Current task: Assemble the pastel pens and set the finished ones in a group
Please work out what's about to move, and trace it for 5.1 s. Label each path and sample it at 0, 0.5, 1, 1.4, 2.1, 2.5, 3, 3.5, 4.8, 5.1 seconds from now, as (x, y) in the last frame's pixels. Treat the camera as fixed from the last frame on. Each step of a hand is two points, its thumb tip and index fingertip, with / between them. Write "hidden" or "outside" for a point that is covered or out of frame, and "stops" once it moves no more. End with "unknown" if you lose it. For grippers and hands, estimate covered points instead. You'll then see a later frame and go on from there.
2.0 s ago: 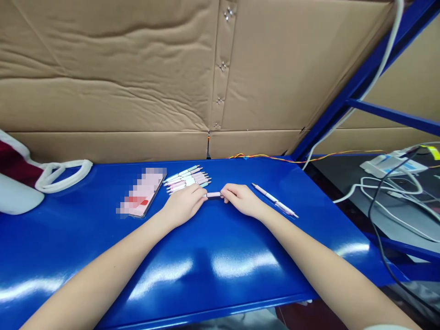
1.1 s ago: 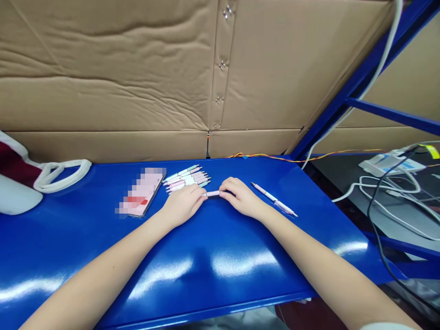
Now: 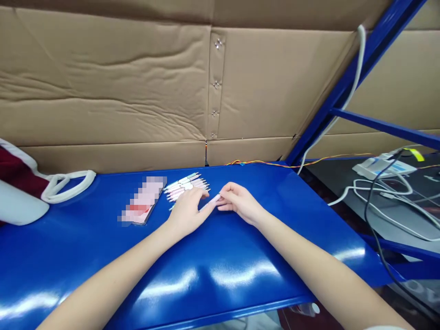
pink and white pen: (212, 202) (210, 205) (207, 203) (206, 202) (208, 206) (207, 206) (208, 207) (208, 203) (200, 202) (200, 203)
left hand: (212, 200)/(208, 199) (212, 208)/(211, 207) (210, 209)/(209, 203) (207, 205)/(205, 206) (207, 209)/(205, 208) (207, 212)/(206, 205) (207, 209)/(201, 210) (209, 211)/(207, 204) (201, 205)/(197, 203) (200, 204)/(196, 205)
right hand: (218, 191)/(224, 192) (215, 197)/(224, 210) (219, 199)/(221, 202) (217, 200)/(220, 201) (220, 205)/(221, 204) (221, 205)/(220, 203) (224, 204)/(221, 203) (216, 211)/(212, 210) (211, 217)/(208, 209) (213, 214)/(209, 210)

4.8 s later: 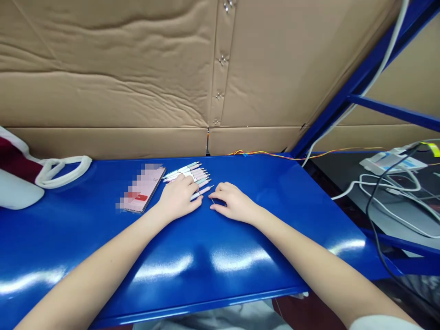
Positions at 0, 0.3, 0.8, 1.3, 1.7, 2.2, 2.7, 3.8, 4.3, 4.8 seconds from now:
pink and white pen: (200, 192) (201, 193) (198, 195) (202, 192) (202, 189) (205, 193) (207, 192) (200, 194) (190, 201) (192, 213)
left hand: (201, 195)/(197, 193) (200, 195)/(196, 195) (197, 184)/(182, 178) (204, 191)/(193, 181) (201, 193)/(197, 190) (203, 196)/(202, 195) (205, 195)/(205, 195) (194, 200)/(198, 198) (186, 205)/(191, 203) (190, 216)/(195, 214)
right hand: (211, 207)/(208, 200) (213, 205)/(209, 201) (215, 199)/(214, 196) (221, 189)/(219, 186) (223, 184)/(225, 183) (222, 186)/(224, 183) (222, 188)/(223, 187) (229, 195)/(224, 191) (227, 204)/(223, 207) (220, 202)/(218, 200)

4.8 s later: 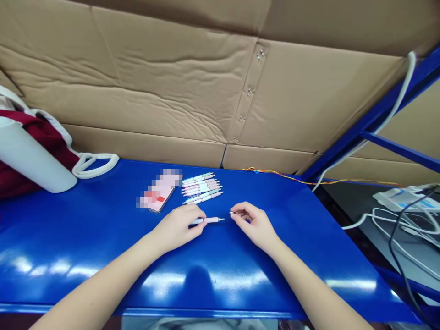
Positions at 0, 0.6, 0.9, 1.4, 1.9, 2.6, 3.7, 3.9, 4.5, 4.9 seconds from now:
pink and white pen: (203, 198) (203, 198) (203, 198) (203, 198) (203, 198) (203, 198) (203, 198) (205, 198) (216, 211) (219, 221)
pink and white pen: (206, 220) (206, 222) (207, 223) (207, 225) (208, 225) (211, 225) (250, 213) (259, 213) (290, 215) (290, 215)
small metal pen tip: (232, 214) (227, 221) (223, 223) (222, 224) (223, 225) hidden hidden hidden hidden hidden
left hand: (203, 222)/(208, 221) (205, 224)/(207, 224) (206, 225)/(208, 225) (208, 227)/(208, 226) (207, 228)/(209, 227) (209, 227)/(211, 227) (214, 230)/(219, 210) (196, 207)/(197, 202) (203, 213)/(201, 213) (209, 227)/(207, 226)
right hand: (233, 213)/(231, 212) (229, 222)/(226, 223) (226, 225)/(222, 225) (224, 225)/(222, 227) (224, 226)/(222, 229) (226, 223)/(225, 230) (264, 189)/(263, 193) (275, 194)/(279, 198) (235, 209)/(232, 209) (238, 207)/(244, 226)

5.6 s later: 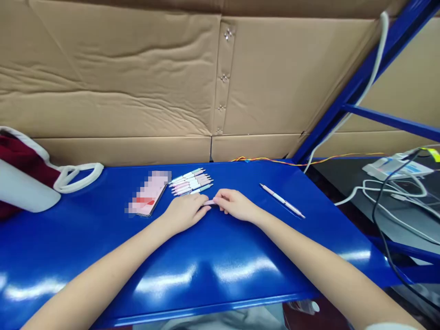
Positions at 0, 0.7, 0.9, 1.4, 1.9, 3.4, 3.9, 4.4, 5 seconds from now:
pink and white pen: (208, 203) (208, 207) (208, 205) (207, 206) (208, 207) (200, 205) (209, 208) (204, 208) (200, 200)
left hand: (206, 209)/(205, 207) (207, 211)/(206, 210) (206, 210)/(207, 207) (203, 208)/(205, 207) (204, 210)/(206, 205) (205, 211)/(203, 201) (209, 216)/(210, 216) (207, 215)/(207, 207) (198, 204)/(197, 202)
right hand: (213, 200)/(216, 207) (216, 205)/(217, 210) (217, 207)/(217, 205) (218, 201)/(220, 208) (221, 204)/(218, 207) (218, 207)/(216, 206) (217, 212)/(214, 212) (222, 211)/(218, 198) (221, 203)/(219, 205)

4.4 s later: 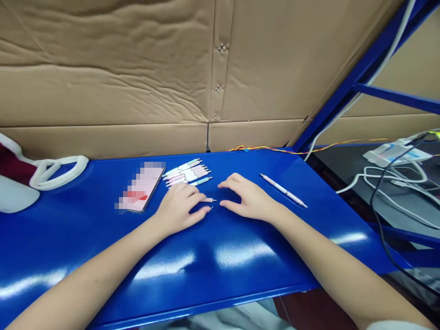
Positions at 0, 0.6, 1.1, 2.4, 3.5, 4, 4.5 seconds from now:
pink and white pen: (203, 200) (198, 192) (201, 193) (202, 193) (202, 195) (203, 197) (205, 198)
small metal pen tip: hidden hidden (225, 206) (225, 206) hidden (220, 195) (219, 196)
left hand: (206, 207)/(206, 198) (196, 196)/(196, 193) (198, 196)/(199, 192) (199, 197)/(200, 193) (199, 198)/(201, 196) stops
right hand: (222, 203)/(217, 189) (221, 194)/(219, 197) (225, 187)/(222, 189) (219, 197)/(219, 184) (228, 195)/(230, 195) (225, 196)/(222, 197) (221, 197)/(220, 197)

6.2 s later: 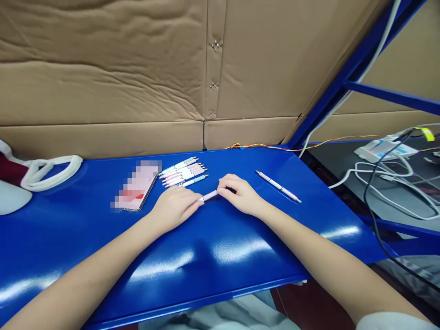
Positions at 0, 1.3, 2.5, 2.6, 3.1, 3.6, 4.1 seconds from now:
pink and white pen: (206, 197) (269, 192) stops
mint green and white pen: (191, 182) (199, 188) (201, 198) stops
left hand: (202, 204)/(203, 202) (191, 191)/(193, 190) (200, 201)/(204, 192) (200, 201)/(202, 193) (201, 202)/(203, 198) stops
right hand: (216, 189)/(218, 194) (222, 187)/(219, 180) (212, 195)/(214, 199) (211, 198)/(211, 195) (211, 196)/(210, 198) (212, 197)/(212, 200) (215, 199)/(211, 197)

